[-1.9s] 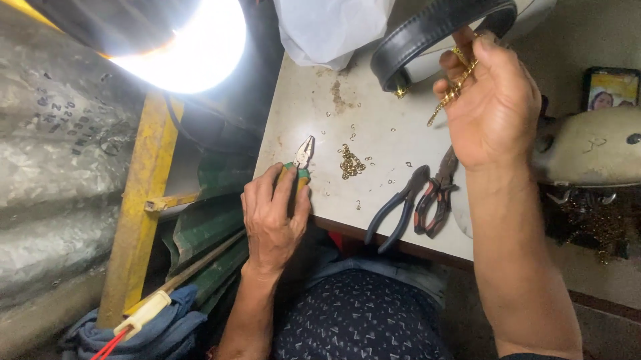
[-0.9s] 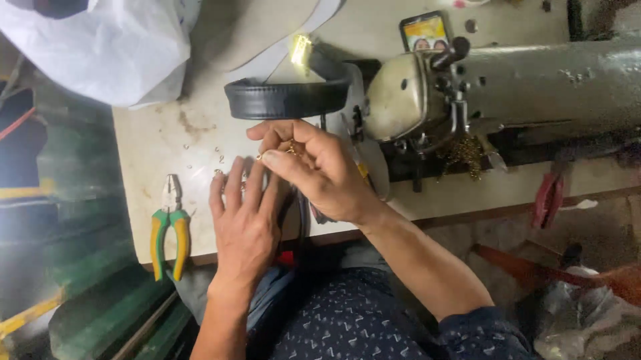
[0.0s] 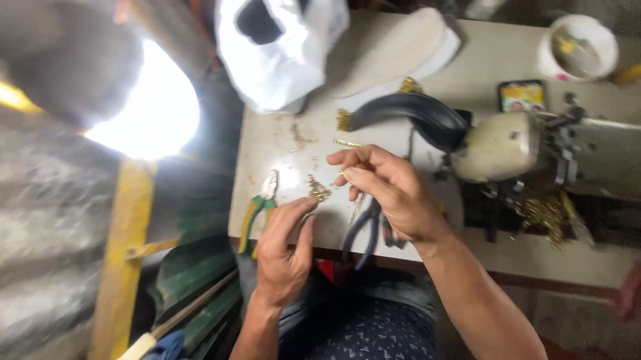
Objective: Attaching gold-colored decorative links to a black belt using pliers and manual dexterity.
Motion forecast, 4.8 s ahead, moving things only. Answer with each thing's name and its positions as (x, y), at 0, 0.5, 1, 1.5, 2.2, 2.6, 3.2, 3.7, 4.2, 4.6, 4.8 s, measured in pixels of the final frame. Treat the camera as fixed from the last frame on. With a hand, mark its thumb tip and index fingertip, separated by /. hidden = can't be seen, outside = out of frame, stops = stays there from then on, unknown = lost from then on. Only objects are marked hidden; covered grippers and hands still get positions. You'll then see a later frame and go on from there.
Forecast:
short gold chain: (356, 205) (322, 204) (288, 171) (292, 169) (290, 169) (293, 171) (276, 179) (265, 177) (244, 171) (254, 159) (253, 158)
small gold link: hidden (293, 187) (274, 214) (280, 221) (299, 177) (302, 178) (292, 182) (274, 170) (248, 157) (239, 159) (240, 160)
left hand: (310, 219)/(315, 203) (251, 184)/(299, 195) (266, 181)/(271, 174) (273, 178)/(269, 168) (271, 175)/(270, 166) (277, 175)/(275, 165) (264, 172)/(260, 163) (240, 172)/(230, 162) (212, 167)/(208, 161) (202, 165)/(213, 158) (199, 162)/(211, 158)
right hand: (350, 171)/(343, 170) (299, 188)/(295, 191) (282, 212)/(281, 214) (285, 219)/(286, 221) (308, 179)/(304, 178) (311, 179)/(306, 176) (301, 183)/(295, 180) (281, 174)/(278, 170) (258, 162)/(253, 156) (247, 163)/(244, 159) (247, 165)/(245, 161)

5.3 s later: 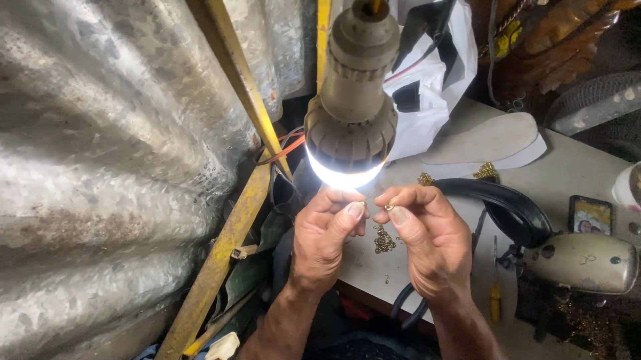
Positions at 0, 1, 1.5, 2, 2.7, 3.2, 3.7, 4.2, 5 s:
black belt with gold ends: (517, 209) (517, 209) (517, 209) (515, 205) (520, 182) (515, 188) (516, 187) (492, 224) (567, 235)
short gold chain: (362, 204) (358, 230) stops
small gold link: (389, 207) (401, 272) (384, 281) (374, 269) hidden hidden hidden hidden hidden
left hand: (359, 207)/(364, 202) (390, 275)/(392, 275) (376, 278)/(377, 275) (372, 274)/(372, 273) (371, 245)/(374, 239) (360, 249)/(360, 244) (377, 269)/(375, 259) (346, 337)/(346, 331) (432, 357)/(431, 353)
right hand: (395, 213)/(393, 207) (415, 275)/(409, 268) (397, 281)/(390, 272) (434, 186)/(443, 191) (440, 224)/(421, 215) (434, 233)/(419, 219) (452, 238)/(436, 220) (532, 198)/(497, 187) (577, 228)/(502, 204)

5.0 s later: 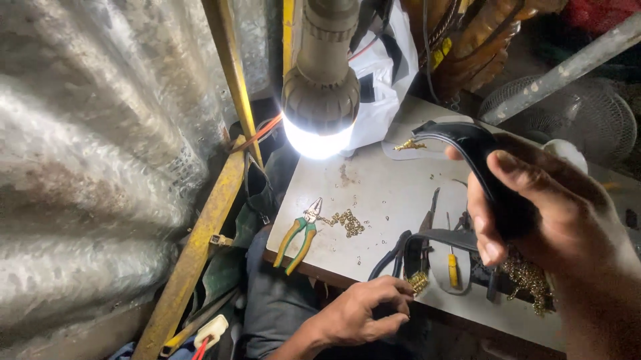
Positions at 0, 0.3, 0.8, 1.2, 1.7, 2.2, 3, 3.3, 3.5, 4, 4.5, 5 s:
black belt with gold ends: (496, 190) (503, 148) (439, 202) (444, 235) (449, 220) (458, 225) (422, 228) (427, 230) (430, 229) (426, 225) (419, 225) (420, 226)
left hand: (404, 318)/(402, 315) (388, 286)/(388, 286) (350, 204)/(353, 205) (339, 226)/(342, 226) (339, 222)/(341, 220) (355, 241)/(353, 237) (337, 252)/(336, 247) (339, 252)/(338, 249) (340, 249)/(339, 245) (341, 245)/(338, 243) stops
right hand: (493, 160)/(443, 158) (488, 140)/(473, 125) (439, 205)/(432, 223) (426, 246)/(416, 260) (409, 259)/(411, 252) (373, 246)/(362, 243) (358, 260)/(352, 245) (359, 259)/(360, 246) (360, 259)/(361, 246) (358, 261)/(357, 248) (349, 258)/(347, 249) (351, 263)/(353, 252)

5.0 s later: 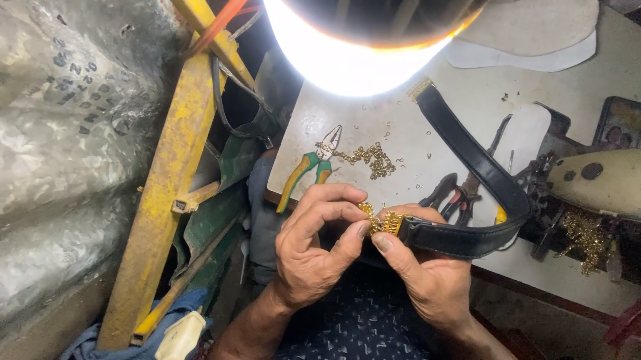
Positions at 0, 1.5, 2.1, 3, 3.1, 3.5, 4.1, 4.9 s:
black belt with gold ends: (516, 222) (512, 223) (512, 228) (514, 230) (516, 230) (519, 232) (522, 234) (524, 237)
left hand: (364, 223)/(361, 218) (375, 235)/(370, 221) (374, 233)/(366, 223) (371, 236)/(369, 232) (370, 236)/(366, 234) (379, 241)/(372, 229) (386, 250)/(381, 239) (390, 244)/(390, 231)
right hand: (381, 238)/(385, 220) (380, 238)/(379, 225) (381, 237)/(380, 222) (383, 244)/(382, 227) (384, 246)/(384, 229) (388, 250)/(399, 235) (396, 251)/(411, 240) (404, 247)/(438, 228)

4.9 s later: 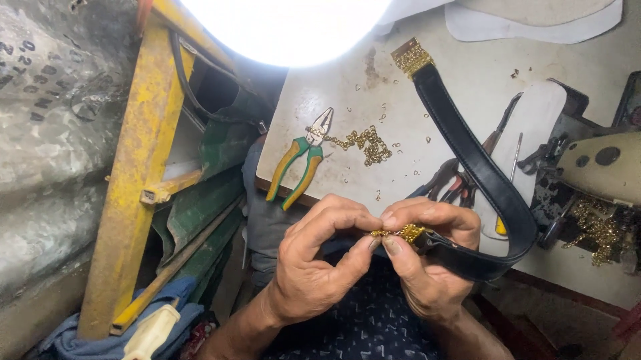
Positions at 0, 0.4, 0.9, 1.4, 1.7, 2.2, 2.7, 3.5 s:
black belt with gold ends: (523, 232) (525, 236) (526, 239) (543, 236) (584, 226) (630, 207) (625, 196) (630, 205)
green and yellow pliers: (306, 150) (306, 150) (306, 150) (306, 150) (309, 155) (298, 166) (308, 178) (341, 196)
short gold chain: (343, 143) (343, 143) (343, 143) (343, 143) (343, 143) (337, 145) (342, 144) (357, 153)
left hand: (375, 237)/(375, 224) (380, 241)/(377, 229) (382, 236)/(379, 221) (321, 195)/(301, 179) (327, 189)/(294, 157) (298, 187)/(290, 165) (320, 201)/(298, 196) (349, 219)/(332, 222)
right hand: (393, 240)/(429, 220) (394, 240)/(437, 215) (397, 234)/(438, 207) (411, 204)/(461, 180) (444, 165)/(517, 136) (447, 138)/(538, 85) (448, 122)/(545, 80) (463, 144)/(545, 106)

